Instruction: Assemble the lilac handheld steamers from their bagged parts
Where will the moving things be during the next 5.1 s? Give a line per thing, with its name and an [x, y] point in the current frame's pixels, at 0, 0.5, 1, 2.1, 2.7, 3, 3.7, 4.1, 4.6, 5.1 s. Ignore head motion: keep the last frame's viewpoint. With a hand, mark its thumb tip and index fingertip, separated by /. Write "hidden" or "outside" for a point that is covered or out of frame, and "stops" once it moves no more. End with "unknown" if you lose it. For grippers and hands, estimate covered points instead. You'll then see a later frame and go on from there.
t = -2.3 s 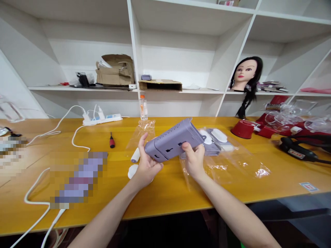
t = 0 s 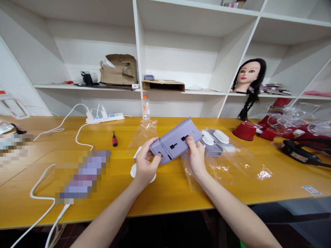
left hand: [159, 154]/[158, 140] [160, 153]/[159, 137] [171, 162]/[159, 140] [167, 160]/[154, 140] [168, 158]/[155, 138] [169, 159]/[152, 136] [166, 154]/[161, 136] [159, 151]/[161, 137] [157, 151]/[158, 138] [166, 158]/[157, 132]

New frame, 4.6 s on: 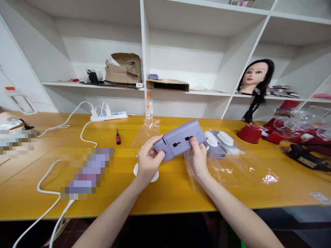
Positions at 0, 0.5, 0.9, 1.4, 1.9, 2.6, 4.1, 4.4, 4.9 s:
lilac plastic body shell: [184, 138] [186, 138] [185, 139] [183, 140] [176, 139] [175, 149] [180, 146] [176, 152] [176, 150]
lilac plastic end cap: [162, 149] [166, 149] [164, 148] [159, 149] [152, 144] [152, 149] [154, 142] [154, 144] [158, 145]
left hand: [161, 151]/[162, 137] [170, 158]/[162, 131] [171, 158]/[162, 135] [168, 157]/[157, 135] [165, 148]/[155, 133] [145, 140]/[153, 136] [144, 135]/[155, 131] [153, 137]/[156, 134] [155, 139]/[157, 131]
right hand: [192, 137]/[190, 138] [195, 135]/[192, 137] [193, 138]/[191, 140] [190, 140]/[187, 142] [181, 143]/[181, 138] [180, 150]/[178, 141] [182, 158]/[183, 140] [185, 158]/[174, 150] [178, 160]/[178, 135]

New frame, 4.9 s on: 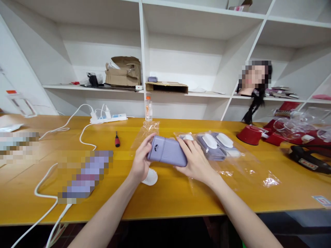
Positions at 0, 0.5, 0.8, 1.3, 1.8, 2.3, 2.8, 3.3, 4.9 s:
lilac plastic body shell: [174, 152] [170, 158] [171, 158] [174, 157] [176, 156] [187, 142] [166, 159] [173, 174] [173, 174]
lilac plastic end cap: [156, 148] [156, 155] [157, 156] [156, 155] [154, 153] [140, 143] [142, 145] [148, 148] hidden
metal coil spring: hidden hidden hidden hidden hidden [158, 130] [154, 133] [167, 143] [170, 150]
left hand: [153, 141]/[155, 133] [150, 144]/[158, 143] [151, 145]/[158, 144] [151, 143]/[159, 144] [152, 143]/[158, 143] [131, 134]/[141, 135] [136, 135]/[147, 137] [143, 138]/[153, 139] unknown
right hand: [177, 163]/[177, 137] [178, 167]/[174, 143] [178, 167]/[174, 143] [179, 166]/[174, 142] [182, 164]/[174, 141] [184, 153]/[191, 128] [165, 170]/[175, 151] [157, 164]/[173, 152] [166, 160]/[163, 159]

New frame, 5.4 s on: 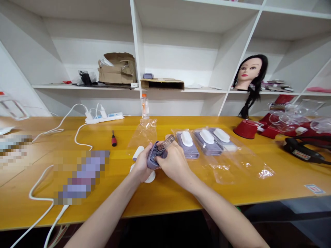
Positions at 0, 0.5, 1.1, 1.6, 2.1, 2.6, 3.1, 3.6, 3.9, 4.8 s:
metal coil spring: [165, 145] [162, 138] [160, 139] [163, 135] [176, 132] [168, 137] [165, 138] [164, 140] stops
right hand: [160, 155]/[156, 148] [158, 156]/[157, 152] [159, 155]/[158, 150] [156, 156]/[155, 149] [158, 150]/[161, 144] [156, 154]/[157, 149] stops

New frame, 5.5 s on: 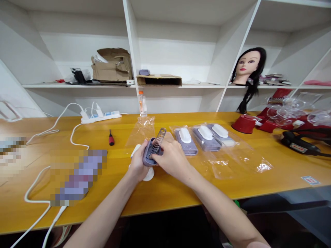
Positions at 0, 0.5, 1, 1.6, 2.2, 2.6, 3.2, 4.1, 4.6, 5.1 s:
metal coil spring: [159, 139] [158, 141] [162, 138] [163, 141] [160, 147] [160, 148] [158, 146] [160, 147] stops
right hand: [156, 151]/[153, 149] [156, 153]/[154, 153] [154, 152]/[155, 153] [154, 152]/[155, 153] [155, 154]/[151, 150] [155, 154]/[151, 151] [157, 155]/[155, 155] [159, 156]/[156, 156] [159, 156]/[156, 157] [162, 152]/[158, 151]

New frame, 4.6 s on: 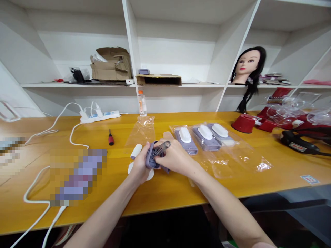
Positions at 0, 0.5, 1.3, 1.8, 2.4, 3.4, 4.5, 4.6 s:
lilac plastic end cap: [152, 156] [155, 153] [159, 150] stops
metal coil spring: [161, 147] [162, 147] [162, 130] [163, 137] [165, 138] [164, 140] [162, 145] [161, 146]
right hand: [159, 155]/[156, 157] [162, 152]/[158, 150] [168, 149]/[163, 137] [165, 153]/[162, 138] [165, 153]/[162, 146] [166, 152]/[164, 147] [163, 152]/[162, 146] [163, 152]/[162, 144]

